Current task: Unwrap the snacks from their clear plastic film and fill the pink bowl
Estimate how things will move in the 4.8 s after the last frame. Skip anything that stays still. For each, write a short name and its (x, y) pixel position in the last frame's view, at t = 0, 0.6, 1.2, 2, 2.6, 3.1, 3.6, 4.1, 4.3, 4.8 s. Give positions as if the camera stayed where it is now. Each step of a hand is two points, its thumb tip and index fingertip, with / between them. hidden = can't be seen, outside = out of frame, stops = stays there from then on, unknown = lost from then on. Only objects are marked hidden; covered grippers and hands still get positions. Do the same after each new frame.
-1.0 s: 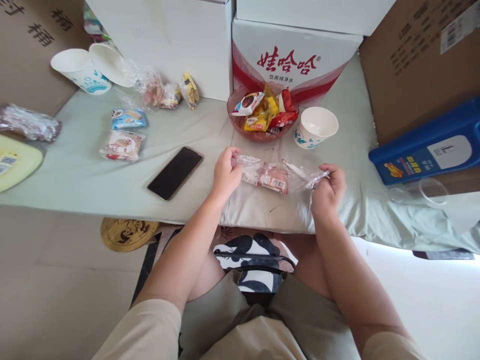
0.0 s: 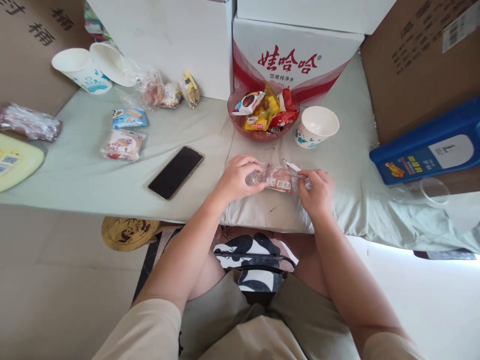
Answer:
brown snack packet: (277, 180) (275, 178) (274, 183) (272, 187) (271, 190) (279, 185) (300, 154) (243, 114) (241, 114) (236, 109)
clear plastic film: (275, 179) (276, 177) (277, 184) (272, 193) (264, 197) (267, 192) (269, 182) (275, 182) (275, 182) (265, 186)
left hand: (260, 182)/(260, 177) (254, 171)/(256, 174) (251, 173)/(254, 175) (253, 180)/(254, 172) (263, 177)/(263, 178) (251, 164)/(255, 170) (239, 167)/(245, 171) (245, 169)/(252, 174) (245, 169)/(252, 174) (243, 168)/(249, 177)
right hand: (301, 180)/(296, 174) (304, 180)/(300, 175) (305, 183)/(302, 181) (295, 195)/(292, 181) (278, 200)/(272, 181) (279, 195)/(277, 179) (296, 154)/(294, 152) (244, 118)/(248, 110) (239, 113)/(241, 103) (271, 190)/(266, 180)

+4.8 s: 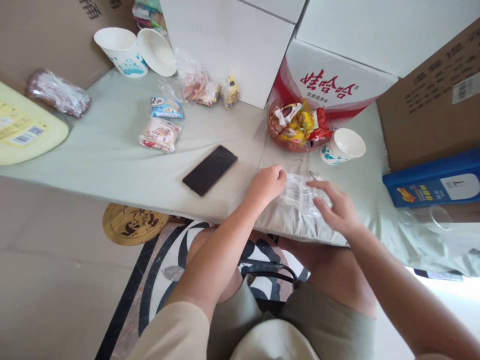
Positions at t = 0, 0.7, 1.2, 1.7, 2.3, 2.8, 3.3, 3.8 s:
clear plastic film: (301, 193) (304, 192) (303, 184) (298, 180) (296, 186) (302, 189) (294, 192) (300, 184)
left hand: (281, 173)/(284, 182) (295, 231)/(300, 223) (289, 179)/(282, 186) (271, 158)/(264, 164) (272, 167)/(270, 171) (274, 170)/(272, 177) (272, 179)/(274, 185) (271, 166)/(271, 172)
right hand: (312, 198)/(305, 188) (304, 225)/(305, 204) (323, 216)/(319, 212) (329, 198)/(341, 181) (332, 190)/(328, 184) (335, 193)/(325, 191) (319, 198)/(313, 193) (333, 192)/(337, 182)

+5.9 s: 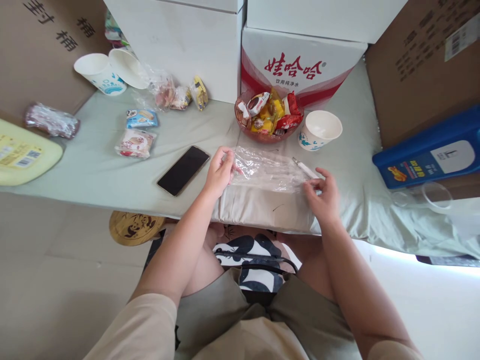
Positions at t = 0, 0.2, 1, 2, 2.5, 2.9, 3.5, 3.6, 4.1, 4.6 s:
clear plastic film: (269, 170) (270, 170) (272, 169) (270, 173) (269, 178) (271, 195) (284, 211) (281, 209) (290, 182) (283, 186)
left hand: (234, 149)/(234, 155) (234, 150)/(236, 155) (242, 160)/(236, 151) (238, 164)/(239, 163) (235, 172)/(241, 161) (243, 173)/(245, 171) (262, 187)/(272, 179) (266, 186)/(268, 172) (261, 160)/(272, 168) (279, 183)/(280, 177)
right hand: (305, 184)/(314, 170) (311, 182)/(311, 175) (310, 184)/(322, 161) (309, 184)/(304, 176) (299, 192)/(296, 184) (302, 213)/(299, 216) (287, 203)/(293, 177) (284, 207)/(282, 187) (292, 189)/(289, 190) (287, 191)/(282, 185)

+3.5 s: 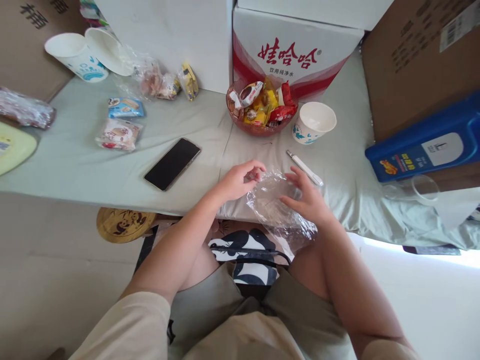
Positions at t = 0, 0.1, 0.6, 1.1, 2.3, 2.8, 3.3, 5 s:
clear plastic film: (276, 205) (274, 203) (282, 175) (276, 180) (284, 171) (274, 185) (274, 186) (277, 182)
left hand: (254, 181)/(264, 172) (258, 180)/(260, 165) (252, 152)/(264, 161) (271, 176)/(272, 171) (264, 162)/(261, 177) (268, 186)/(269, 171) (261, 186)/(272, 166) (265, 177)/(269, 174)
right hand: (280, 197)/(286, 170) (276, 201)/(275, 181) (285, 182)/(282, 184) (280, 184)/(275, 179) (291, 186)/(294, 187) (293, 191)/(298, 196) (297, 175)/(294, 165) (284, 187)/(280, 182)

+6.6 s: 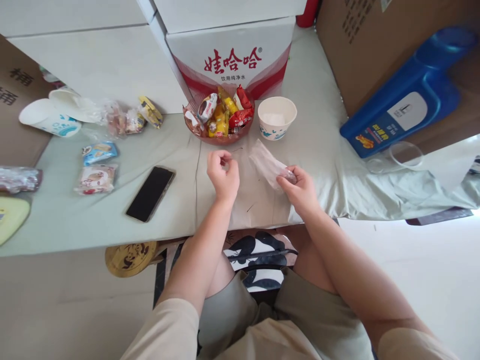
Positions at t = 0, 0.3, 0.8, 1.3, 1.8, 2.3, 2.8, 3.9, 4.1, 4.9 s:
clear plastic film: (269, 164) (259, 177) (241, 176) (262, 83) hidden hidden hidden hidden hidden hidden
white utility knife: (280, 165) (280, 165) (280, 165) (280, 165) (280, 165) (280, 165) (280, 165) (280, 165) (275, 165) (251, 170)
red snack packet: (96, 179) (96, 179) (96, 179) (96, 179) (96, 179) hidden hidden (223, 167) (226, 156) (232, 166)
clear plastic film: (96, 179) (96, 179) (96, 179) (96, 179) (96, 179) hidden hidden (223, 167) (226, 156) (232, 166)
left hand: (234, 163)/(232, 158) (264, 179)/(260, 168) (249, 183)/(238, 173) (253, 98)/(255, 95) unknown
right hand: (276, 178)/(281, 177) (261, 182)/(264, 182) (245, 183)/(243, 168) (257, 180)/(252, 176) (254, 180)/(246, 178) (255, 183)/(247, 182) (226, 207)/(235, 217) (246, 194)/(254, 204) (272, 174)/(272, 176) (258, 179)/(255, 186)

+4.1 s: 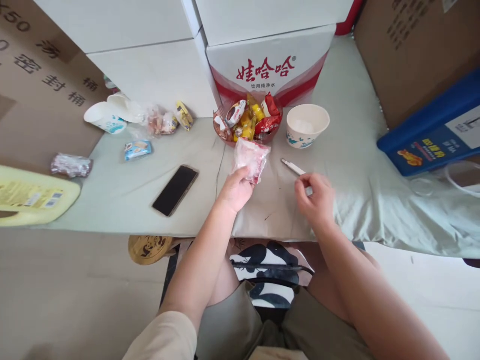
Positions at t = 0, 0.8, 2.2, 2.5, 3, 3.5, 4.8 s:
white utility knife: (299, 173) (274, 176) (311, 179) stops
red snack packet: (251, 160) (255, 170) (257, 183) (254, 185) (263, 184) (264, 182) (263, 201)
clear plastic film: (251, 160) (255, 170) (256, 183) (251, 183) (259, 183) (259, 185) (255, 211)
left hand: (251, 167)/(249, 157) (259, 182)/(251, 162) (250, 182)/(252, 177) (243, 175)/(242, 173) (226, 178)/(227, 162) (234, 189)/(235, 192) (230, 182)/(230, 181)
right hand: (297, 182)/(296, 185) (282, 187)/(276, 192) (278, 194)/(269, 182) (275, 197)/(266, 185) (307, 187)/(298, 178) (285, 197)/(279, 200) (259, 239)/(256, 243)

